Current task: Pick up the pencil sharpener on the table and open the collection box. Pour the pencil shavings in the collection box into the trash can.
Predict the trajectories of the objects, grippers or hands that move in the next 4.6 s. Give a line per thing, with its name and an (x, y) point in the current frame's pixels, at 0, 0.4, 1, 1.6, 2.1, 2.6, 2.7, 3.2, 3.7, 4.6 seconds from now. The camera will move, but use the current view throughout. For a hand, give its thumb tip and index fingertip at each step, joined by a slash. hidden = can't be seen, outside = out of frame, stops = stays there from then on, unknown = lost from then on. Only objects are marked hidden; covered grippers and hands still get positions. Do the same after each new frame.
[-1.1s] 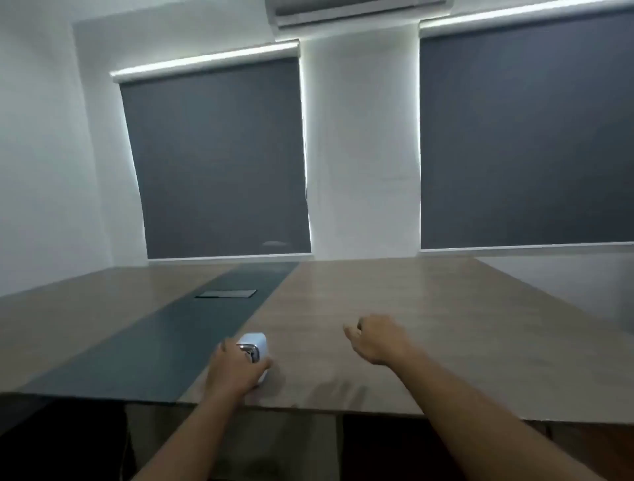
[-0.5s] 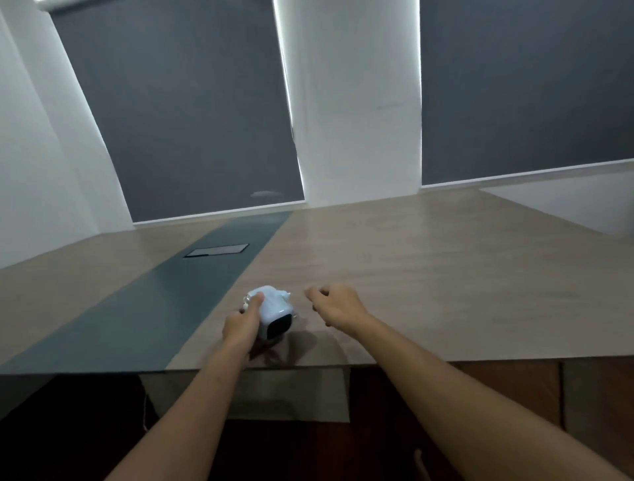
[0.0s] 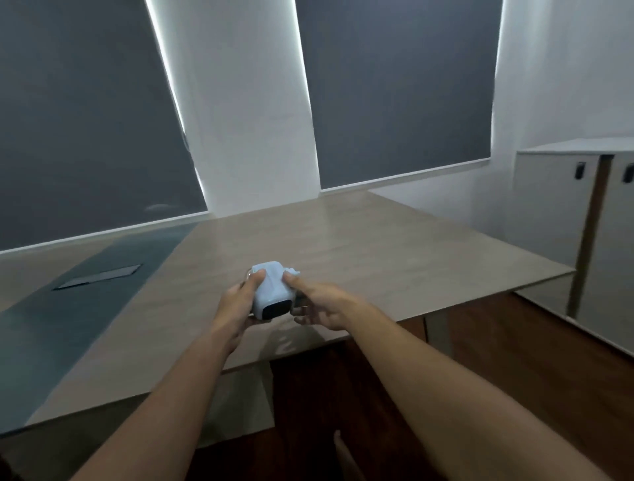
light blue pencil sharpener: (270, 290) (402, 267) (449, 270) (411, 277) stops
small translucent blue shavings collection box: hidden hidden (528, 288) (525, 311) (563, 347) (609, 456) outside outside outside outside
left hand: (263, 272)/(268, 276) (403, 252)/(406, 255) (459, 260)/(451, 257) (431, 284)/(401, 257) (528, 281)/(498, 254) (575, 428)/(548, 408) (574, 453)/(550, 433) outside outside outside
right hand: (279, 276)/(283, 296) (424, 260)/(422, 274) (544, 273)/(547, 280) (545, 311)/(541, 303) (577, 350)/(584, 339) (630, 476)/(632, 456) outside outside outside outside

